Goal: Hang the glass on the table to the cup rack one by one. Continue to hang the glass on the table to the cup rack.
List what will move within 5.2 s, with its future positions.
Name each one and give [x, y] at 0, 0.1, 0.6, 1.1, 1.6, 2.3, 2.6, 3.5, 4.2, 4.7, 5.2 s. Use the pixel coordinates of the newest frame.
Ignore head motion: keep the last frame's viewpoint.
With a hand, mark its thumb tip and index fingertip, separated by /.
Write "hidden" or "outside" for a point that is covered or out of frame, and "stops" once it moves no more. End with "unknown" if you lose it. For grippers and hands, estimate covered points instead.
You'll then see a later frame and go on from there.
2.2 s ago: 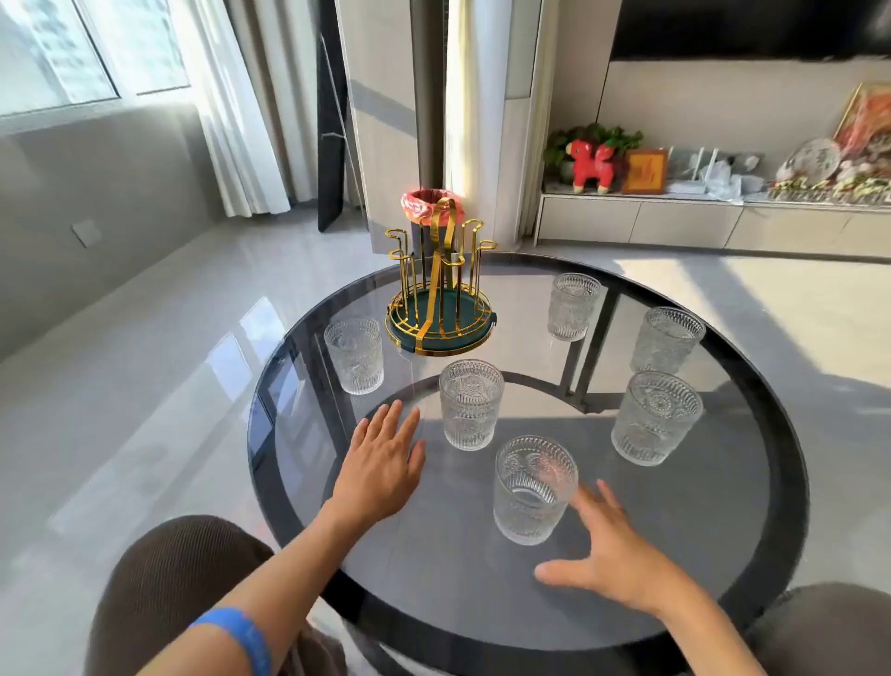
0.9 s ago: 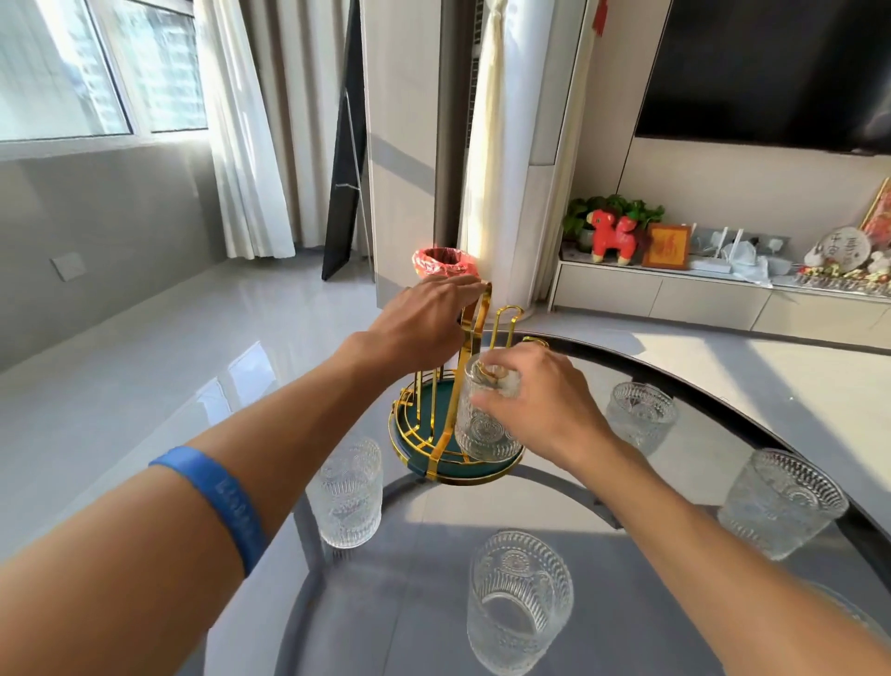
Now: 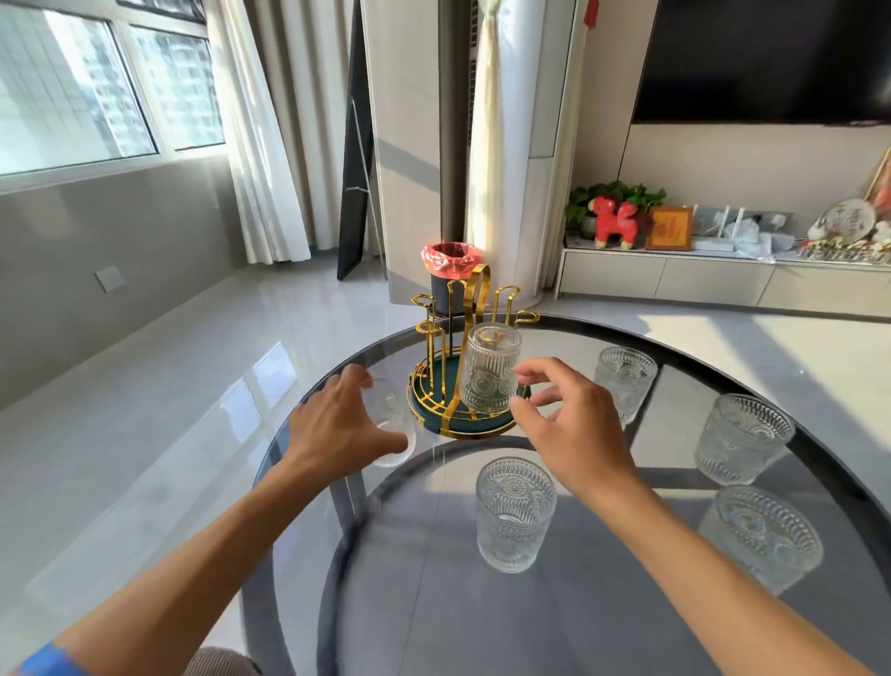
clear ribbed glass: [386, 422] [402, 396] [556, 315] [547, 299] [534, 343] stops
clear ribbed glass: [514, 513] [514, 513] [514, 513] [514, 513] [514, 513] [519, 514] [542, 471] [532, 249] [503, 302] [513, 301] [513, 301]
clear ribbed glass: [756, 544] [756, 544] [756, 544] [756, 544] [756, 544] [756, 544] [756, 544] [756, 544] [756, 544] [756, 544] [721, 547]
left hand: [409, 439]/[373, 380] [431, 428]/[392, 356] [522, 333]/[505, 296] [493, 274]/[477, 293] [490, 281]/[493, 274] [554, 542]/[531, 445] [560, 517]/[561, 429] [484, 277]/[496, 269] [488, 279]/[497, 268] [582, 454]/[574, 402] [652, 590]/[635, 491]
right hand: [512, 397]/[512, 374] [503, 379]/[510, 366] [565, 286]/[580, 287] [530, 310]/[554, 270] [519, 353]/[533, 315] [561, 497]/[554, 504] [571, 430]/[536, 456] [514, 245]/[537, 225] [497, 304]/[512, 288] [638, 421]/[640, 414] [708, 581]/[706, 466]

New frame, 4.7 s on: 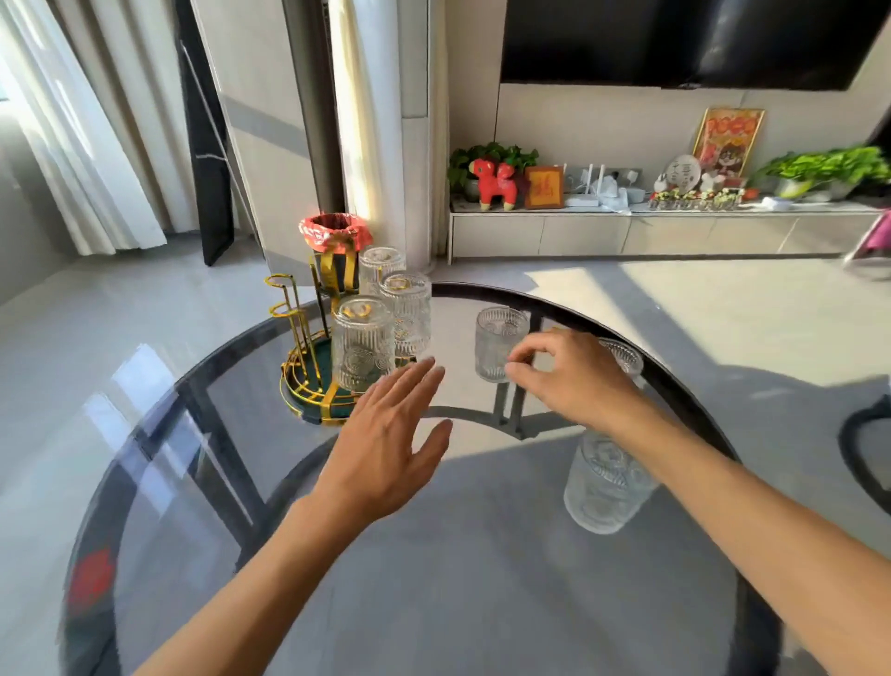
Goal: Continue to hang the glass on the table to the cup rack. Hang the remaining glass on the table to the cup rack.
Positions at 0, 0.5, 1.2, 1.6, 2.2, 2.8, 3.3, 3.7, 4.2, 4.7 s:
clear ribbed glass: [608, 482] [575, 486] [295, 351] [238, 211] [316, 282] stops
clear ribbed glass: [620, 362] [620, 362] [620, 362] [620, 362] [620, 362] [620, 362] [620, 362] [607, 383] [451, 387] [207, 251]
left hand: [457, 428]/[447, 375] [533, 546]/[512, 453] [259, 359]/[238, 333] [255, 197]/[207, 166] [330, 273]/[322, 244] [312, 232]/[303, 201] [503, 476]/[487, 430] [506, 476]/[489, 431] [400, 402]/[424, 392] [201, 237]/[154, 216]
right hand: [507, 385]/[512, 376] [576, 528]/[570, 417] [373, 319]/[375, 304] [330, 272]/[321, 237] [337, 287]/[317, 238] [405, 300]/[392, 262] [610, 443]/[640, 421] [575, 393]/[622, 359] [427, 405]/[455, 353] [327, 244]/[315, 215]

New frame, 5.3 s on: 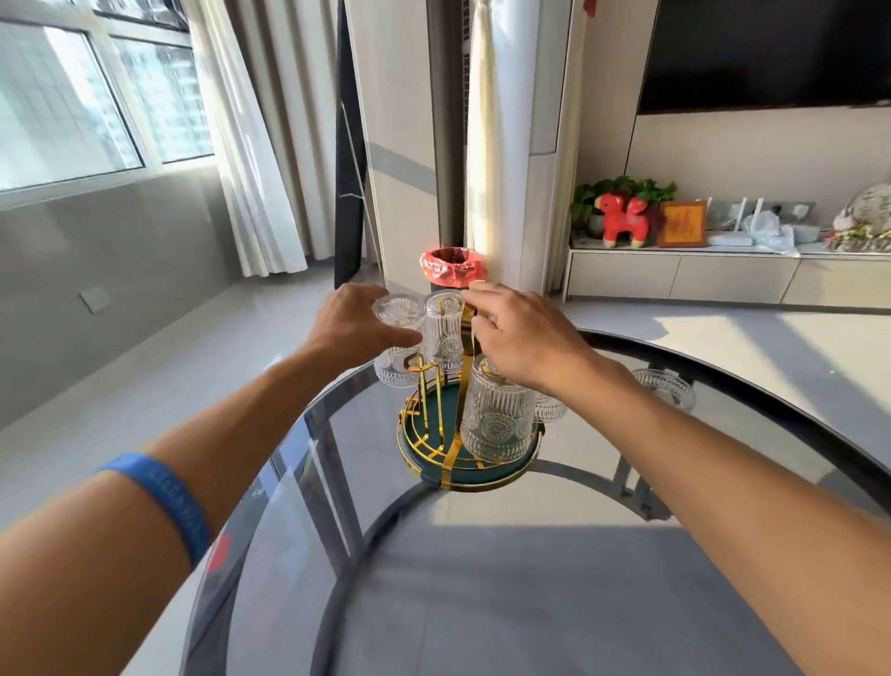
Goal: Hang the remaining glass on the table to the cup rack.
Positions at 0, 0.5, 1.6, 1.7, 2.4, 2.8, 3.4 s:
clear ribbed glass: [400, 339] [402, 356] [406, 362] [406, 362] [406, 362] [406, 362] hidden
clear ribbed glass: [664, 393] [664, 393] [664, 393] [656, 414] [589, 464] [405, 348] [403, 376]
left hand: [422, 338]/[392, 300] [421, 345]/[410, 310] [591, 526]/[584, 473] [593, 525]/[585, 474] [517, 447]/[548, 452] [407, 314]/[362, 288] [439, 376]/[424, 337]
right hand: [479, 312]/[459, 291] [471, 316]/[462, 283] [623, 444]/[690, 404] [615, 428]/[673, 398] [539, 507]/[575, 423] [524, 401]/[574, 334] [499, 343]/[454, 290]

